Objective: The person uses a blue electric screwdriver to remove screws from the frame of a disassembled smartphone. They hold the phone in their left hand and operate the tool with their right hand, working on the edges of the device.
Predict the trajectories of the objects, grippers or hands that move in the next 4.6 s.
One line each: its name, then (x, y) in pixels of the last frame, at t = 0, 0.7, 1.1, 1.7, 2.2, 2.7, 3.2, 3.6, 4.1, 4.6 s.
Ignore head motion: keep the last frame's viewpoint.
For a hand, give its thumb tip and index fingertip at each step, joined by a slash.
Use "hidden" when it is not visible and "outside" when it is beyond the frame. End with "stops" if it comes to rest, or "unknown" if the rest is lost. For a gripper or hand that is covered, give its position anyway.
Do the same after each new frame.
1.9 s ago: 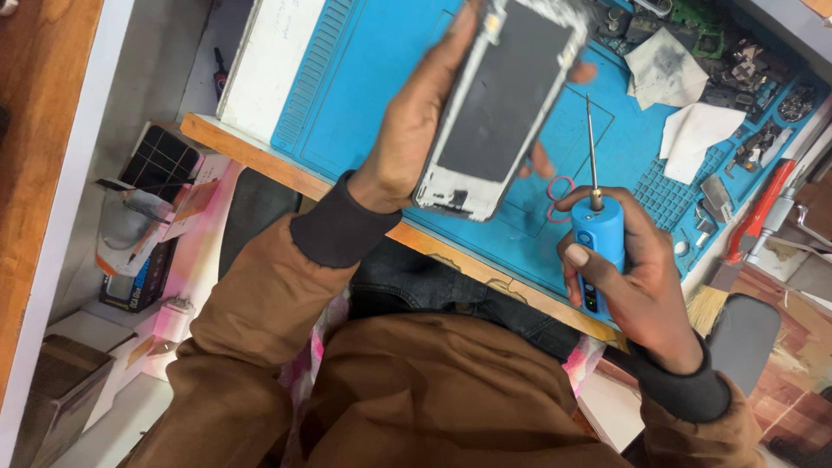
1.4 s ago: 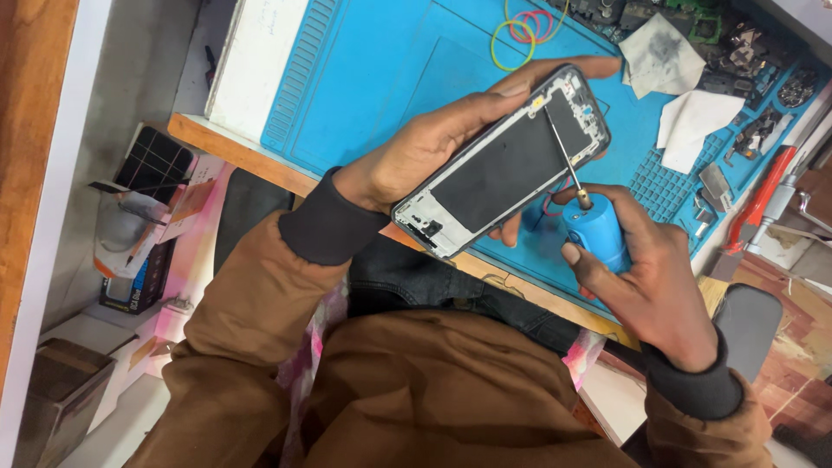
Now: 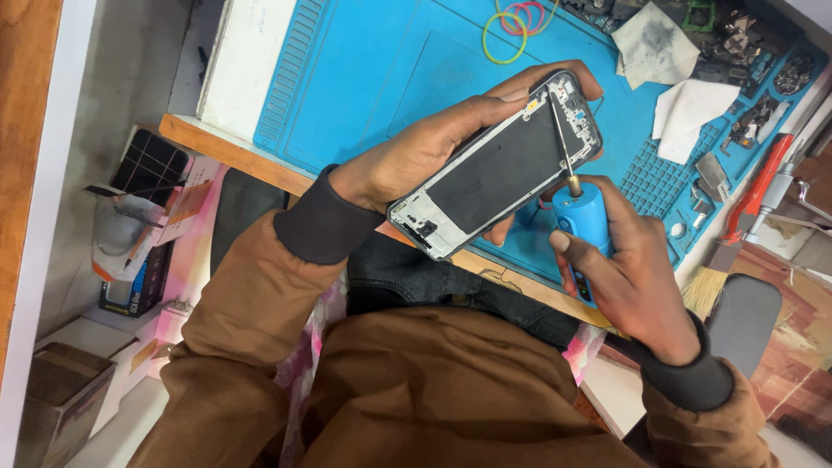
blue electric screwdriver: (581, 225) (575, 232) (576, 232) (581, 228) (578, 229) (580, 229) (579, 229) (578, 226) (560, 236) (526, 262)
left hand: (512, 96)/(577, 87) (512, 99)/(574, 88) (508, 94)/(574, 83) (509, 86)/(570, 85) (508, 85)/(566, 81) (506, 92)/(566, 84) (505, 78)/(578, 90) (507, 78)/(576, 90) (496, 71)/(571, 82) (473, 56)/(552, 66)
right hand: (557, 235)/(548, 200) (549, 244)/(543, 205) (549, 243)/(541, 206) (555, 239)/(550, 206) (552, 243)/(546, 207) (555, 242)/(548, 206) (552, 242)/(548, 205) (552, 237)/(548, 199) (536, 255)/(529, 211) (515, 295)/(507, 249)

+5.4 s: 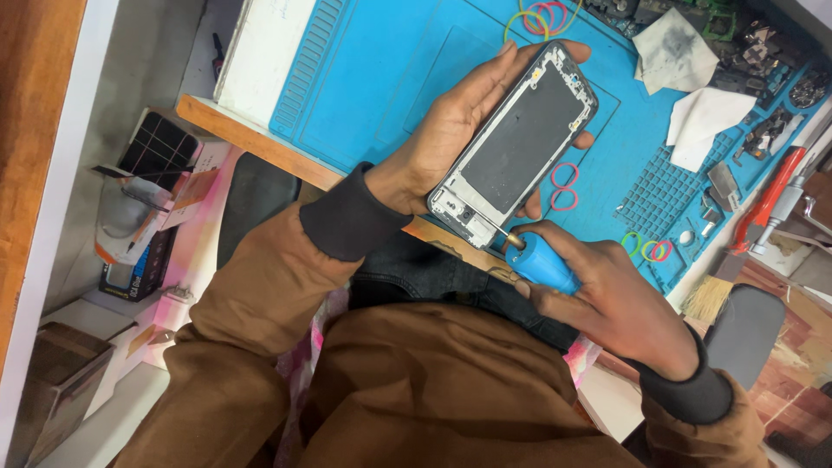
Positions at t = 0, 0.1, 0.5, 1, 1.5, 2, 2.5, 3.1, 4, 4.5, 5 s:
right hand: (530, 297)/(510, 238) (529, 296)/(509, 239) (532, 295)/(513, 238) (538, 294)/(514, 232) (537, 293)/(516, 235) (535, 291)/(517, 232) (540, 290)/(514, 228) (534, 294)/(511, 234) (536, 291)/(515, 238) (540, 291)/(517, 236) (533, 278)/(513, 211)

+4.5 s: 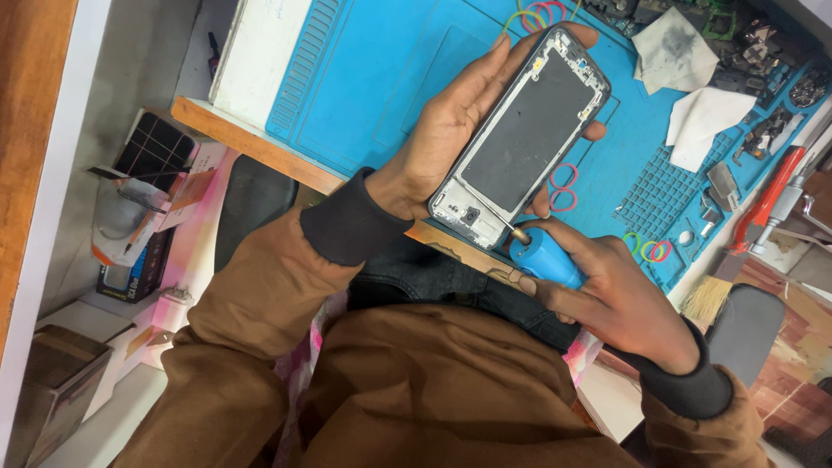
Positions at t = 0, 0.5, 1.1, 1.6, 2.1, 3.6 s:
disassembled smartphone frame: (519, 138) (520, 139) (518, 142) (519, 146) (515, 142) (499, 119)
blue electric screwdriver: (543, 257) (550, 252) (544, 257) (546, 257) (536, 269) (601, 225)
left hand: (488, 39)/(574, 39) (491, 41)/(577, 43) (491, 38)/(578, 48) (493, 41)/(583, 54) (483, 40)/(571, 48) (555, 117)/(567, 88)
right hand: (540, 291)/(518, 236) (533, 278)/(513, 211) (538, 290)/(517, 231) (538, 291)/(515, 227) (529, 302)/(508, 251) (560, 234)/(610, 168)

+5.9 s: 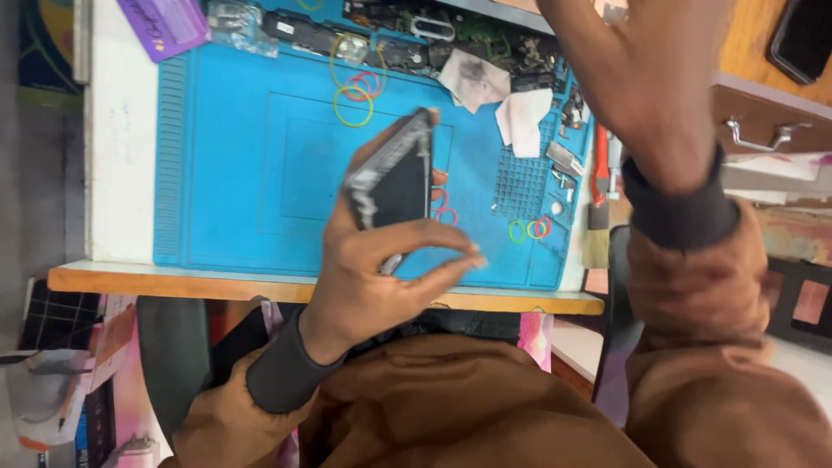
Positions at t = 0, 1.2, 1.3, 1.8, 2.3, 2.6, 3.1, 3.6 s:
disassembled smartphone frame: (393, 189) (405, 192) (401, 198) (348, 202) (336, 200) stops
small dark scraper blade: hidden (554, 154) (516, 153) (329, 190) (313, 189) (314, 188) (302, 209) (316, 198)
left hand: (472, 266)/(470, 245) (306, 135)/(382, 93) (302, 141)/(384, 121) (263, 158)/(342, 155) (272, 169)/(334, 178) (273, 169)/(334, 178) (282, 171)/(340, 181) (282, 175)/(338, 183)

